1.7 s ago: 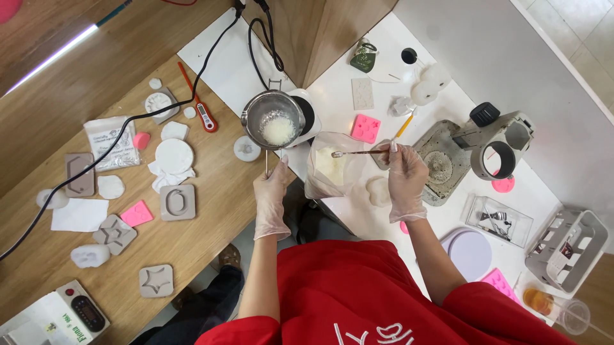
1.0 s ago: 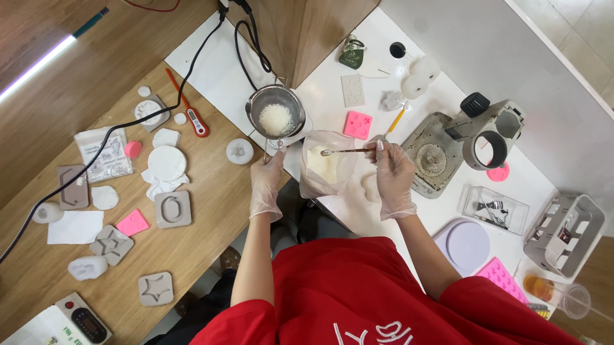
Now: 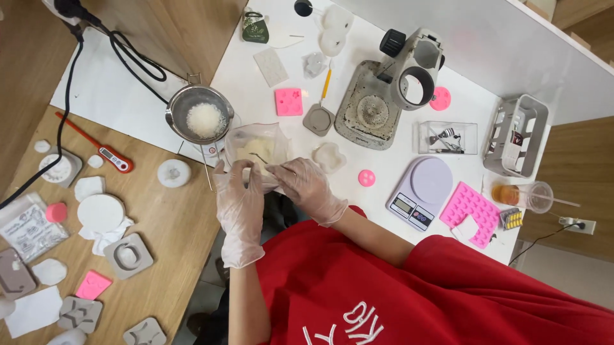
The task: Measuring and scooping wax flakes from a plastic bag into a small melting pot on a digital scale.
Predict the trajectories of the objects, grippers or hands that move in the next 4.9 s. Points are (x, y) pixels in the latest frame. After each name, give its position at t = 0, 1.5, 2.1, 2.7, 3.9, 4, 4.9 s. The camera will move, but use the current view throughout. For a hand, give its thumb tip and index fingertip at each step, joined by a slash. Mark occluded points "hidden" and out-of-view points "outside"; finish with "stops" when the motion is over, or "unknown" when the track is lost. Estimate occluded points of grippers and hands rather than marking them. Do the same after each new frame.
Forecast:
long metal spoon: (270, 165) (276, 150) (268, 128) (204, 111) (276, 147) (278, 146) (271, 121)
clear plastic bag of wax flakes: (257, 153) (260, 166) (247, 162) (244, 163) (261, 166) (262, 165) (255, 164)
left hand: (251, 166)/(250, 164) (254, 184)/(231, 155) (238, 180)/(213, 151) (237, 181)/(214, 150) (256, 182)/(235, 151) (255, 182)/(232, 151) (244, 178)/(221, 147)
right hand: (277, 173)/(269, 163) (305, 129)/(295, 137) (300, 100)/(290, 111) (217, 108)/(210, 106) (293, 132)/(285, 139) (296, 129)/(288, 137) (299, 92)/(288, 104)

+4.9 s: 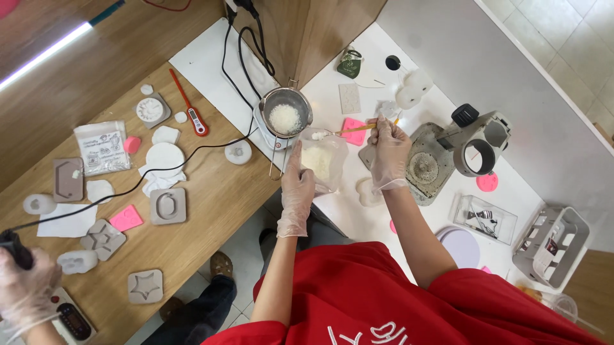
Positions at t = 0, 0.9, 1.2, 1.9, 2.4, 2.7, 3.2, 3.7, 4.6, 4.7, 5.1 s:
long metal spoon: (349, 130) (332, 103) (340, 147) (333, 158) (342, 153) (348, 146) (317, 106) (342, 116) (328, 152) (330, 152) (338, 151)
right hand: (383, 115)/(370, 121) (364, 94)/(355, 97) (356, 140)/(351, 146) (354, 149)/(345, 152) (375, 141)/(362, 147) (385, 128)/(372, 135) (342, 90)/(334, 94) (373, 107)/(363, 106) (349, 143)/(340, 147) (354, 142)/(344, 147) (372, 137)/(360, 145)

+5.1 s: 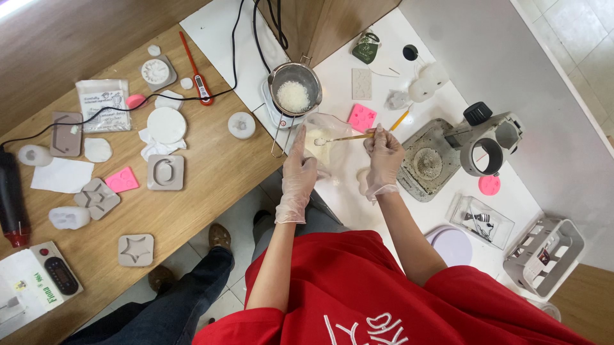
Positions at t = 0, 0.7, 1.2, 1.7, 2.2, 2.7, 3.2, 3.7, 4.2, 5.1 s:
long metal spoon: (346, 138) (316, 86) (353, 101) (349, 167) (348, 154) (352, 146) (360, 153) (363, 150) (351, 160) (346, 154)
clear plastic bag of wax flakes: (325, 144) (324, 146) (330, 150) (336, 161) (337, 167) (339, 157) (330, 153) (326, 152) (330, 164) (330, 167)
left hand: (311, 155)/(304, 119) (312, 155)/(305, 120) (320, 159)/(313, 125) (322, 177)/(316, 139) (324, 193)/(330, 158) (346, 170)/(351, 141) (355, 152)/(366, 130) (346, 138)/(355, 124) (320, 188)/(309, 157) (318, 194)/(310, 156)
right hand: (382, 126)/(369, 133) (335, 75)/(331, 75) (387, 89)/(376, 91) (353, 163)/(350, 161) (349, 142)/(349, 135) (362, 142)/(363, 134) (368, 138)/(367, 136) (374, 134)/(373, 137) (364, 144)/(364, 144) (363, 146)/(355, 142)

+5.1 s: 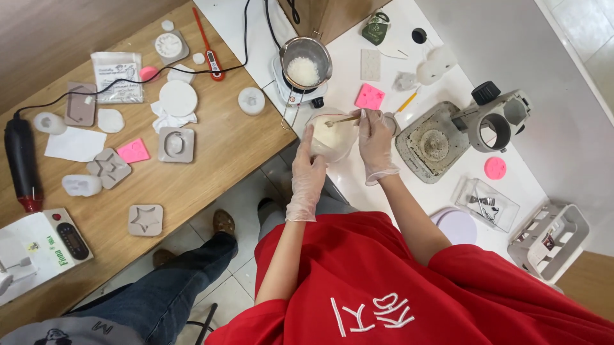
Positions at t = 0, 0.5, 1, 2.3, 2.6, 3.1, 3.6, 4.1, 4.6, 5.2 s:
long metal spoon: (346, 119) (341, 123) (345, 117) (334, 65) (328, 73) stops
clear plastic bag of wax flakes: (331, 135) (330, 137) (323, 127) (326, 132) (329, 137) (350, 120) (433, 11) outside outside outside
left hand: (319, 161)/(312, 124) (317, 156)/(313, 119) (310, 139)/(301, 103) (313, 131)/(311, 138) (321, 139)/(317, 143) (342, 121)/(340, 124) outside outside outside (325, 151)/(328, 158)
right hand: (364, 116)/(356, 112) (364, 114)/(353, 119) (379, 103)/(366, 110) (347, 65)/(346, 57) (344, 111)/(352, 98) (392, 90)/(395, 88) outside outside outside (376, 56)/(373, 45)

